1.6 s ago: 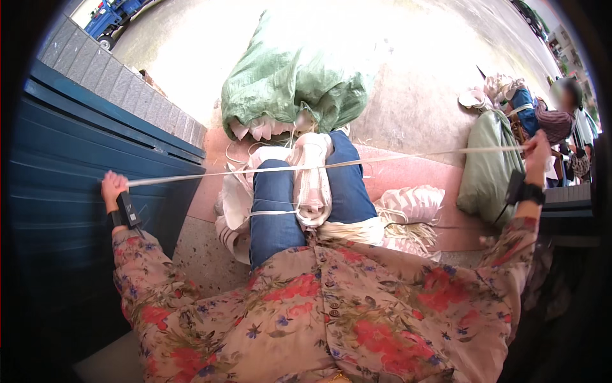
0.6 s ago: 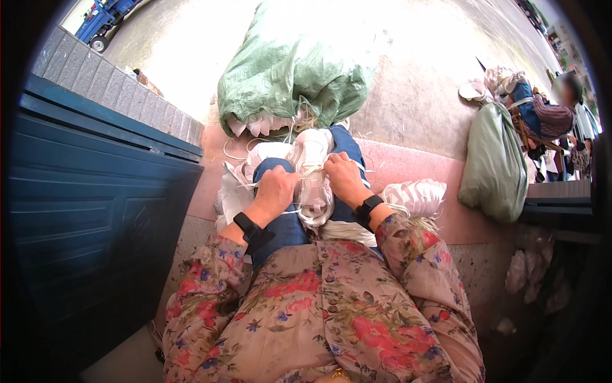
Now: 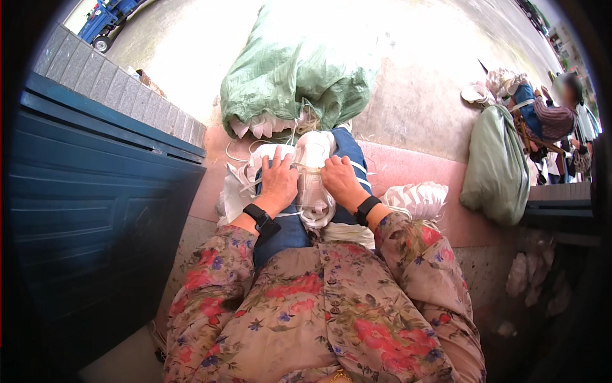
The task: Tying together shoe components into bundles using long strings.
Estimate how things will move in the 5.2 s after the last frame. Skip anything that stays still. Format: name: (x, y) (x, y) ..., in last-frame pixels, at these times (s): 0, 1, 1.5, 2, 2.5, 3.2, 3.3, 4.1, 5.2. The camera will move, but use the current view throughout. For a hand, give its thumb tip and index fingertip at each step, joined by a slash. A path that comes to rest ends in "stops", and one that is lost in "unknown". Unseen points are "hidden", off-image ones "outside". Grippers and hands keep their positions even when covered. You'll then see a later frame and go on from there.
white shoelace: (311, 169) (316, 173) (322, 166) (332, 163) (327, 168) (315, 168) (315, 170) (339, 178) (318, 175)
left hand: (296, 176)/(292, 175) (298, 183)/(300, 179) (316, 167)/(313, 166) (327, 160)/(323, 151) (297, 165)/(303, 149) (294, 165)/(295, 147) (295, 165)/(295, 147) (334, 180)/(338, 175) (251, 154)/(253, 148)
right hand: (327, 176)/(327, 175) (335, 182)/(336, 179) (328, 184)/(326, 180) (373, 140)/(363, 137) (428, 115)/(424, 112) (310, 179)/(310, 181) (309, 180)/(310, 181) unknown

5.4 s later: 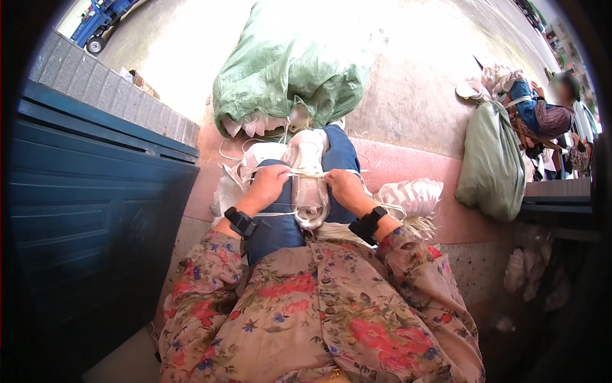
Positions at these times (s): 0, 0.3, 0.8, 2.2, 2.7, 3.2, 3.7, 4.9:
left hand: (287, 175)/(288, 169) (286, 182)/(283, 180) (286, 181)/(285, 182) (300, 180)/(300, 175) (299, 171)/(298, 170) (299, 188)/(299, 186) (305, 188)/(307, 182) (311, 195)/(312, 194)
right hand: (330, 180)/(331, 182) (327, 181)/(326, 180) (328, 183)/(326, 180) (328, 181)/(326, 178) (325, 182)/(324, 181) (333, 124)/(340, 122) (321, 190)/(317, 177) (329, 178)/(331, 180)

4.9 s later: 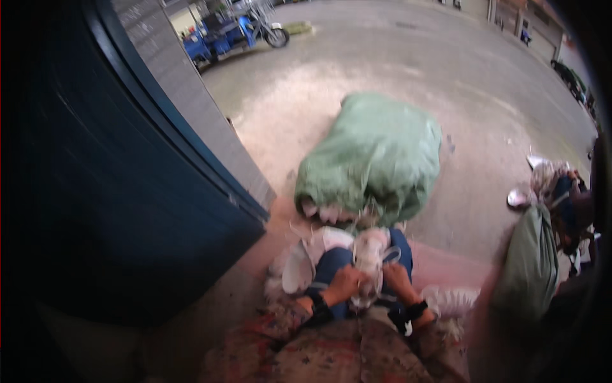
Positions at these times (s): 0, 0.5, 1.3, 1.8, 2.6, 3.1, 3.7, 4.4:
white shoelace: (373, 268) (366, 263) (367, 261) (373, 261) (358, 263) (357, 267) (365, 269) (370, 270)
left hand: (364, 281)/(365, 280) (360, 283)/(357, 281) (359, 276)/(364, 270) (359, 269)/(367, 262) (262, 211)/(264, 210) (286, 216)/(288, 211) (361, 260)/(357, 257) (319, 230)/(317, 234)
right hand: (382, 269)/(383, 272) (373, 275)/(373, 270) (367, 275)/(366, 265) (373, 272)/(369, 262) (390, 254)/(388, 251) (375, 271)/(375, 269) (374, 286)/(375, 293) (527, 293)/(516, 304)

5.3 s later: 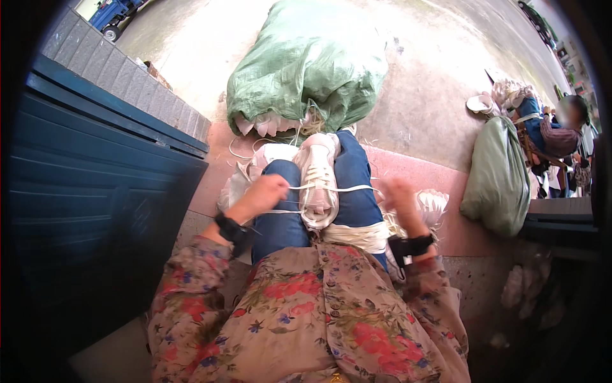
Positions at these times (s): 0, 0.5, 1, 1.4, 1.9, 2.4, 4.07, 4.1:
left hand: (285, 189)/(284, 192) (298, 190)/(298, 187) (300, 188)/(299, 188) (302, 186)/(301, 187) (300, 186)/(301, 187) (311, 195)/(303, 193) (290, 186)/(289, 186) (289, 186)/(288, 187)
right hand: (385, 180)/(380, 188) (339, 189)/(339, 187) (336, 191)/(336, 188) (335, 194)/(338, 192) (341, 194)/(344, 191) (339, 195)/(336, 185) (310, 192)/(312, 193) (310, 192)/(312, 193)

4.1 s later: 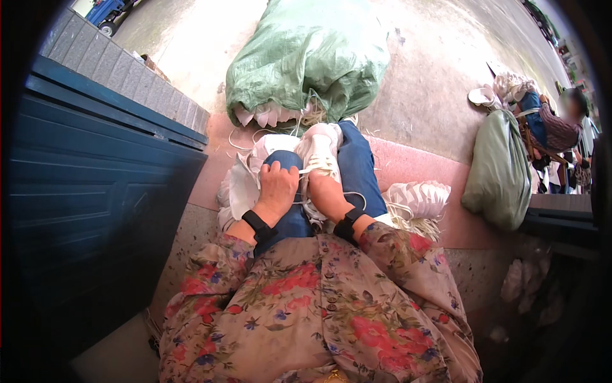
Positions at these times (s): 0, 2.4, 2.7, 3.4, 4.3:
white shoelace: (318, 166) (350, 161) (350, 157) (343, 169) (357, 177)
white and pink shoe upper: (320, 166) (329, 158) (331, 159) (325, 161) (325, 177)
left hand: (291, 178)/(290, 179) (341, 166)/(340, 166) (320, 174)/(325, 174) (341, 182)/(341, 172) (360, 152)/(364, 164)
right hand: (312, 184)/(314, 184) (390, 116)/(383, 123) (388, 116)/(381, 120) (388, 116)/(376, 124) (411, 171)/(394, 156)

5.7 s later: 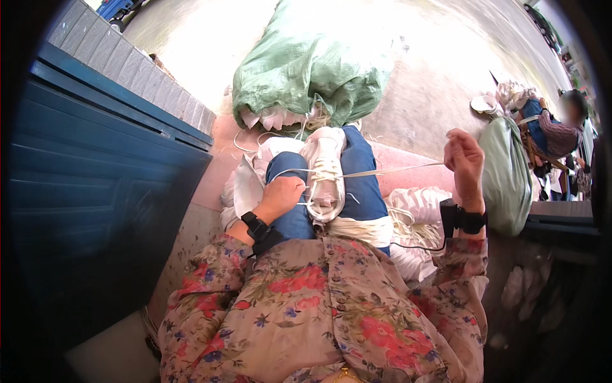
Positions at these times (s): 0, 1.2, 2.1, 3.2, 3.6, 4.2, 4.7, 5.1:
white shoelace: (330, 175) (326, 175) (327, 171) (304, 176) stops
white and pink shoe upper: (325, 175) (324, 176) (326, 173) (300, 149) stops
white and pink mesh shoe upper: (246, 188) (246, 188) (246, 188) (253, 185) (232, 172) (256, 199) (289, 207) (286, 205)
left hand: (303, 186)/(300, 187) (310, 187)/(303, 189) (315, 193)/(314, 189) (245, 196)/(228, 185) (206, 173)/(205, 179) (228, 189)/(227, 182) (276, 216)/(278, 211) (253, 217)/(253, 217)
right hand: (449, 141)/(444, 134) (342, 190)/(344, 188) (339, 189)/(342, 190) (398, 180)/(402, 172) (374, 182)/(371, 177) (280, 190)/(278, 191) (317, 220)/(312, 217) (306, 225)/(301, 221)

